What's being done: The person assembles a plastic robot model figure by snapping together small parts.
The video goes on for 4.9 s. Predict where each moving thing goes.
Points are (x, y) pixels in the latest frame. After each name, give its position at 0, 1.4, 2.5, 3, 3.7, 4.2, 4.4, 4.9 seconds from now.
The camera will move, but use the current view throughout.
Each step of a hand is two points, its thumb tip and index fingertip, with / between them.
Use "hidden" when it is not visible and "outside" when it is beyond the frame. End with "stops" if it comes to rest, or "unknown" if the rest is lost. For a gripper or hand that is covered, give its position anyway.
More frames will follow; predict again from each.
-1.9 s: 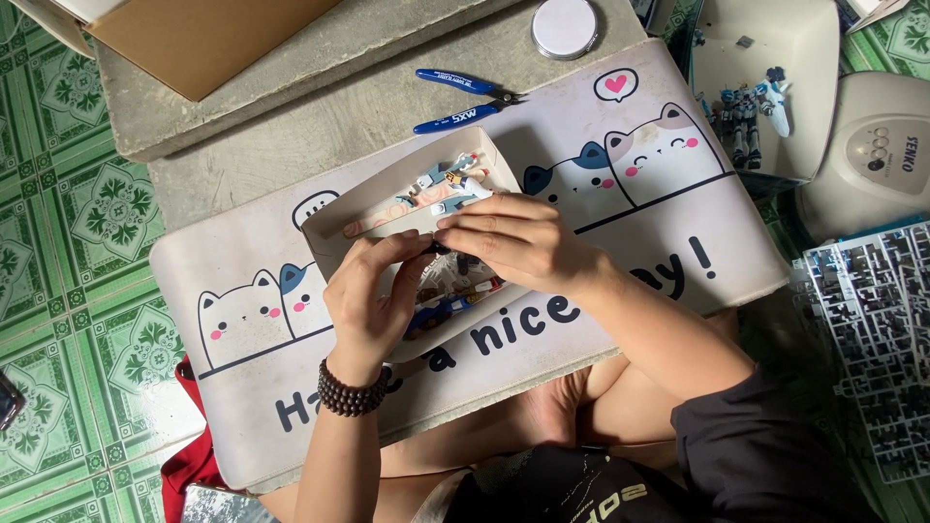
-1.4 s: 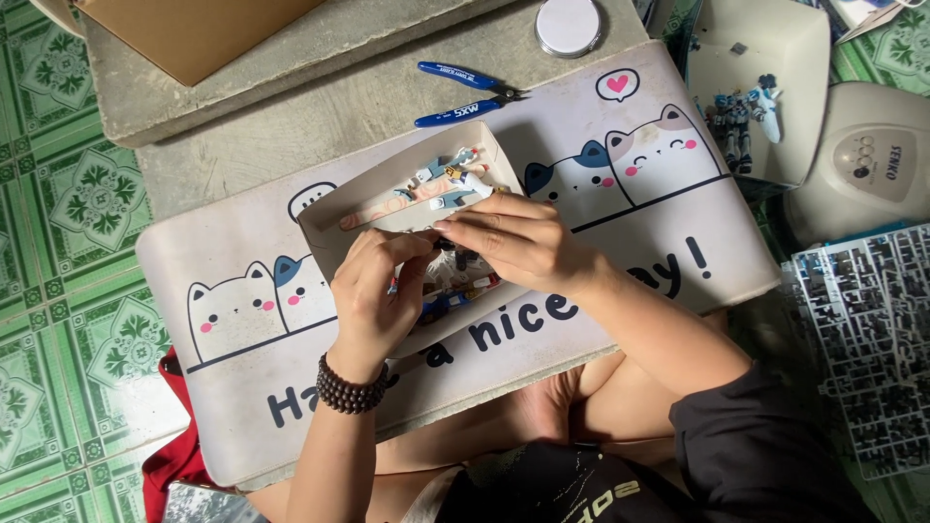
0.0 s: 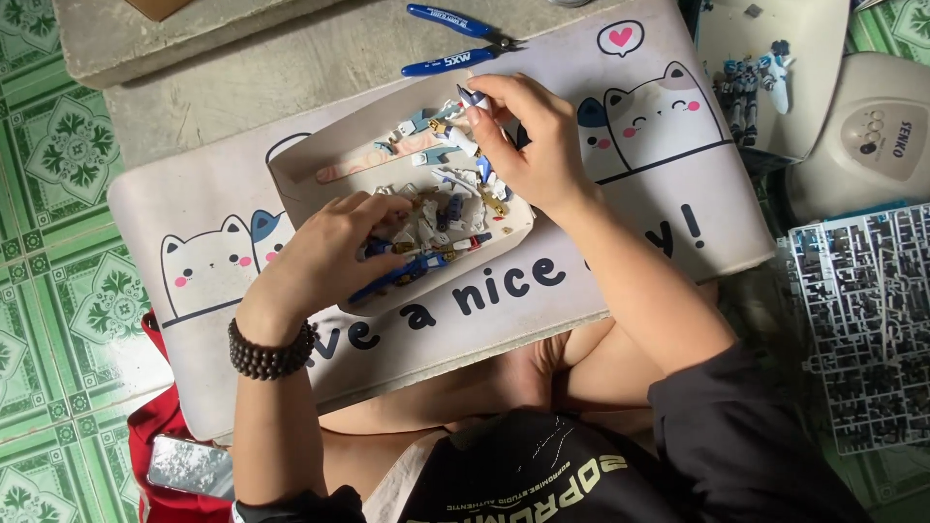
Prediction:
white and blue robot limb part: (472, 100) (476, 100) (429, 152) (426, 158) (432, 172) (434, 171) (434, 172) (442, 177)
small gold joint piece: hidden hidden (394, 158) (364, 162) (410, 173) (417, 173) (421, 174) (428, 180)
left hand: (394, 265)/(405, 204) (484, 200)/(486, 190) (386, 166)/(387, 117) (364, 171)/(368, 145) (411, 178)/(403, 163) (413, 177)/(408, 168) (412, 179)/(411, 173) (422, 189)/(420, 182)
right hand: (475, 114)/(471, 86) (477, 118)/(471, 86) (440, 156)/(429, 134) (439, 160)/(427, 144) (435, 172)/(421, 159) (438, 170)/(425, 152) (440, 170)/(427, 152) (446, 171)/(435, 160)

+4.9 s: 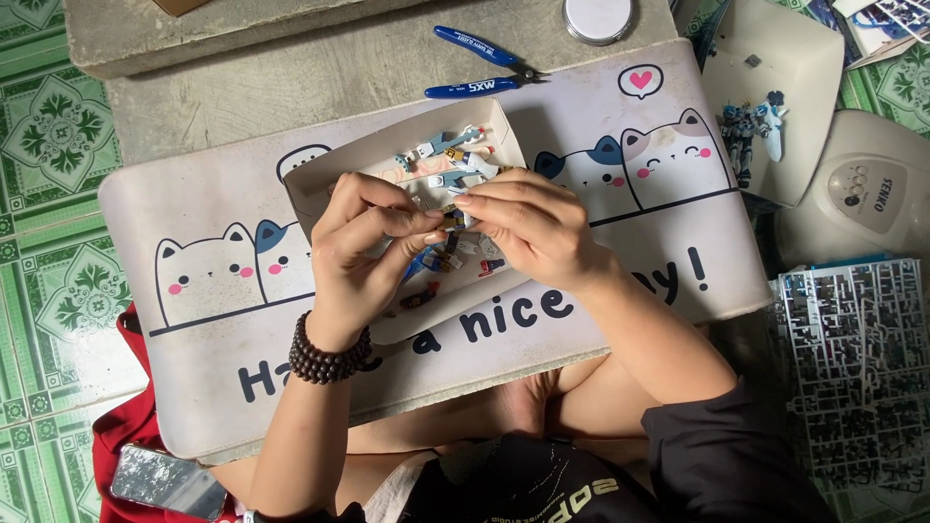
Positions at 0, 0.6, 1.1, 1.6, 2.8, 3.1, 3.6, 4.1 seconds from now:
white and blue robot limb part: (464, 215) (458, 217) (458, 202) (452, 210) (442, 205) (442, 206) (441, 207) (446, 219)
small gold joint piece: (448, 216) (443, 220) (433, 198) (426, 206) (421, 204) (420, 205) (422, 201) (430, 205)
left hand: (440, 225)/(440, 219) (444, 225)/(442, 222) (411, 196)/(423, 182) (407, 197)/(415, 193) (386, 205)/(415, 193) (442, 236)/(434, 185) (441, 225)/(420, 187) (424, 216)/(433, 209)
right hand: (468, 209)/(458, 199) (465, 207)/(452, 204) (453, 209)/(465, 197) (455, 210)/(453, 220) (452, 217)/(448, 185) (451, 221)/(453, 197) (450, 219)/(439, 191) (464, 230)/(467, 266)

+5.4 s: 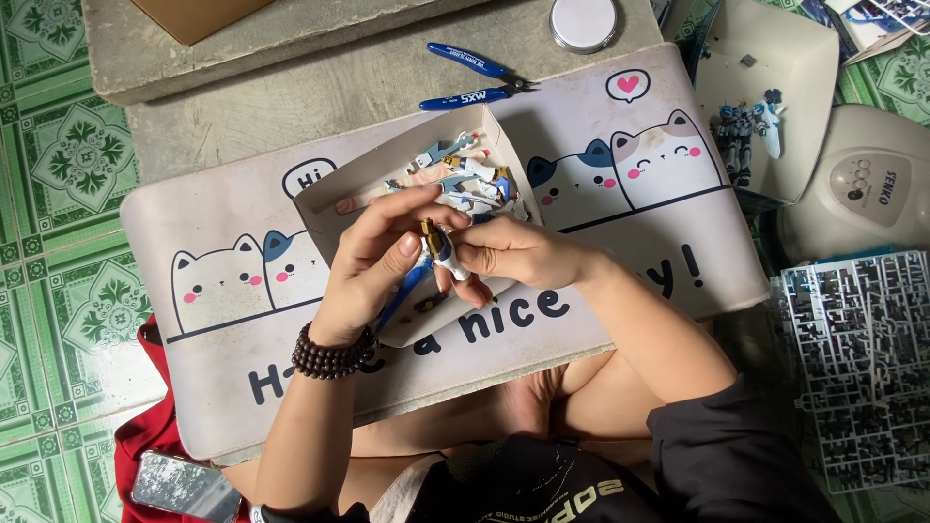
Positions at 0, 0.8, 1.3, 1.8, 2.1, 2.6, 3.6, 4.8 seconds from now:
white and blue robot limb part: (446, 254) (458, 231) (453, 214) (437, 221) (432, 223) (433, 222) (428, 215) (430, 209)
small gold joint piece: (432, 234) (443, 233) (429, 204) (422, 206) (415, 203) stops
left hand: (414, 240)/(439, 192) (439, 234)/(438, 225) (415, 216)/(427, 178) (419, 222)/(446, 205) (403, 211)/(433, 204) (404, 212)/(432, 203) (423, 224)/(421, 168) (399, 206)/(404, 194)
right hand: (458, 248)/(466, 296) (470, 222)/(482, 263) (465, 214)/(451, 237) (450, 237)/(436, 228) (452, 240)/(431, 236) (457, 231)/(442, 246) (442, 242)/(447, 237) (448, 219)/(444, 219)

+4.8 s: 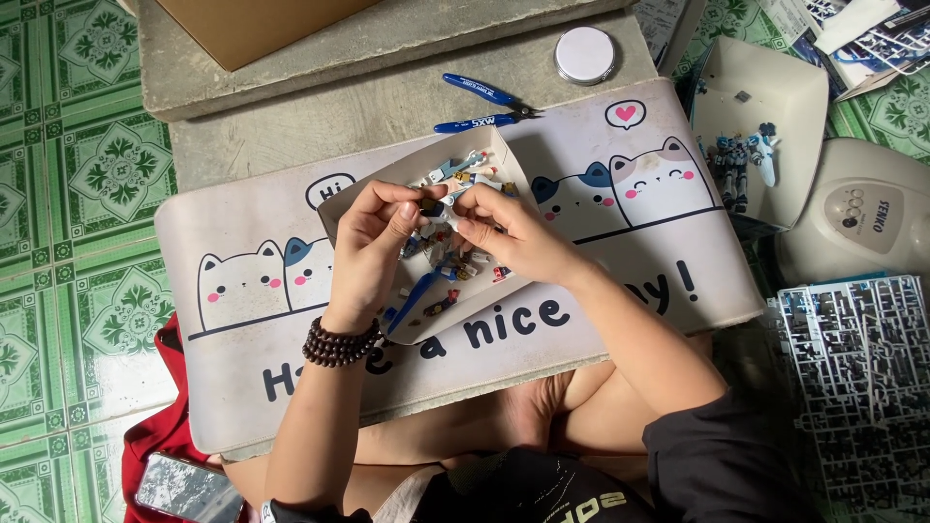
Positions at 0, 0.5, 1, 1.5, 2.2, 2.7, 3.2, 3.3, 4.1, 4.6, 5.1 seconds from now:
white and blue robot limb part: (442, 211) (441, 219) (444, 208) (464, 221) (466, 216) (453, 223) stops
small gold joint piece: (426, 203) (428, 215) (433, 208) (453, 221) (452, 216) (439, 221) (436, 216) (438, 223) (445, 227) (450, 230) hidden
left hand: (415, 204)/(419, 195) (422, 211)/(427, 207) (428, 215)/(428, 204) (445, 222)/(448, 210) (456, 227)/(451, 205) (427, 210)/(442, 206) (437, 220)/(441, 207) (425, 214)/(427, 206) (441, 227)/(432, 229) (450, 233)/(437, 242) (444, 224)/(448, 237)
right hand: (457, 222)/(453, 223) (461, 221)/(456, 221) (469, 211)/(463, 211) (467, 228)/(459, 220) (474, 210)/(462, 210) (466, 218)/(451, 210) (468, 215)/(452, 214) (474, 209)/(458, 212) (471, 224)/(455, 219) (470, 229)/(465, 225) (472, 218)/(463, 220)

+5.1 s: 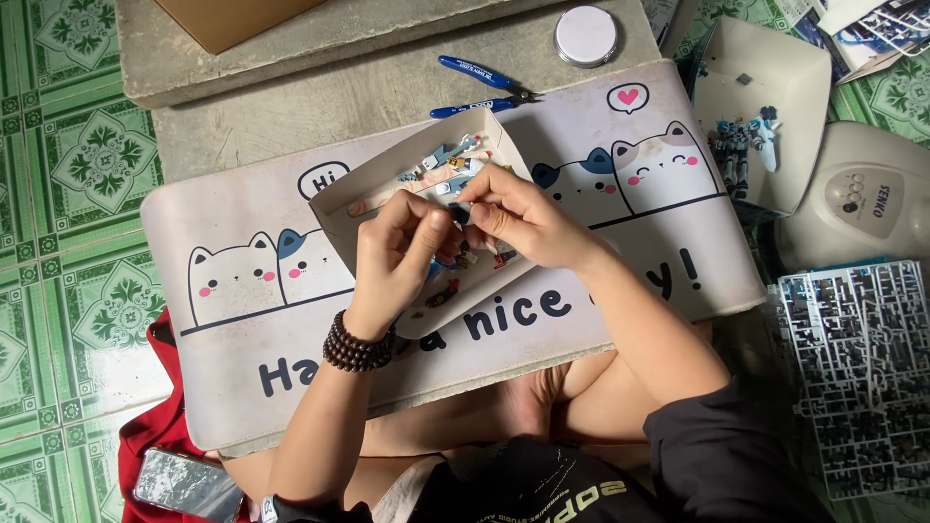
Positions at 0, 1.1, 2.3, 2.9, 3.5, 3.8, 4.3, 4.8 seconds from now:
white and blue robot limb part: (459, 214) (460, 237) (467, 221) (466, 224) (466, 226) (467, 226) stops
small gold joint piece: hidden (438, 235) (451, 222) (446, 227) (448, 230) (452, 230) (460, 232) (461, 227)
left hand: (444, 213)/(448, 225) (449, 240)/(450, 223) (445, 230)/(439, 223) (438, 230)/(434, 225) (440, 231)/(435, 226) (443, 231)/(439, 227) (458, 235)/(448, 238) (456, 227)/(451, 226)
right hand: (473, 206)/(463, 207) (481, 213)/(444, 225) (470, 236)/(452, 202) (474, 237)/(455, 208) (471, 238)/(454, 212) (465, 239)/(452, 214) (463, 240)/(457, 218) (465, 235)/(460, 209)

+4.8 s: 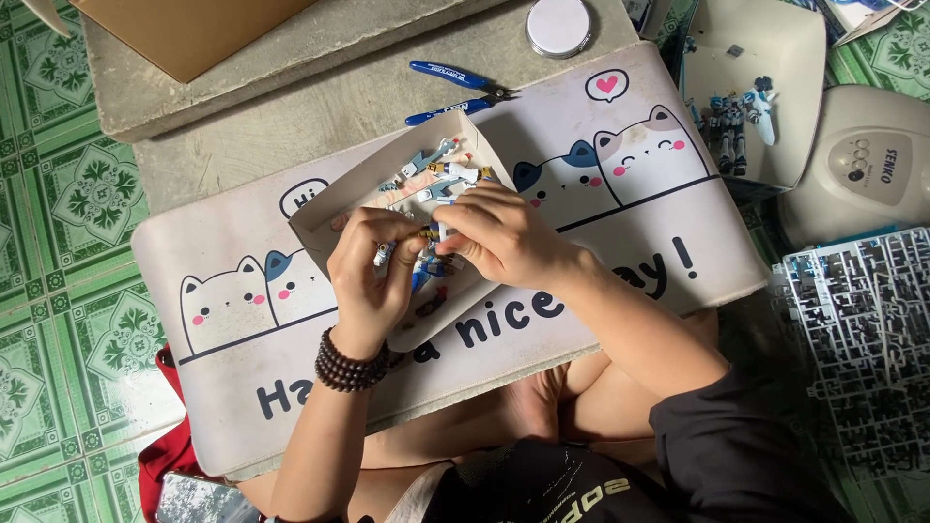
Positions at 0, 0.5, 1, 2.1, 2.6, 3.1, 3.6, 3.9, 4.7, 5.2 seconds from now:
white and blue robot limb part: (442, 231) (430, 211) (425, 220) (462, 166) (451, 197) (443, 219) (450, 196) (456, 190) (466, 167) (461, 183)
small gold joint piece: (429, 234) (416, 202) (413, 217) (453, 154) (436, 193) (434, 214) (437, 187) (446, 180) (466, 151) (474, 157)
blue, white and gold robot part: (472, 176) (472, 176) (472, 176) (472, 176) hidden hidden hidden hidden hidden (368, 239)
left hand: (422, 235)/(418, 233) (429, 236)/(410, 176) (409, 225)/(413, 195) (417, 251)/(413, 209) (430, 252)/(419, 211) (428, 255)/(416, 189) (421, 230)/(418, 211) (420, 232)/(419, 217) (455, 254)/(440, 236) (379, 213)/(380, 183)
right hand: (433, 242)/(426, 215) (432, 223)/(415, 183) (430, 228)/(408, 189) (460, 173)/(447, 150) (451, 211)/(450, 188) (440, 227)/(441, 208) (446, 210)/(444, 188) (452, 200)/(449, 182) (463, 174)/(452, 151) (470, 181)/(441, 159)

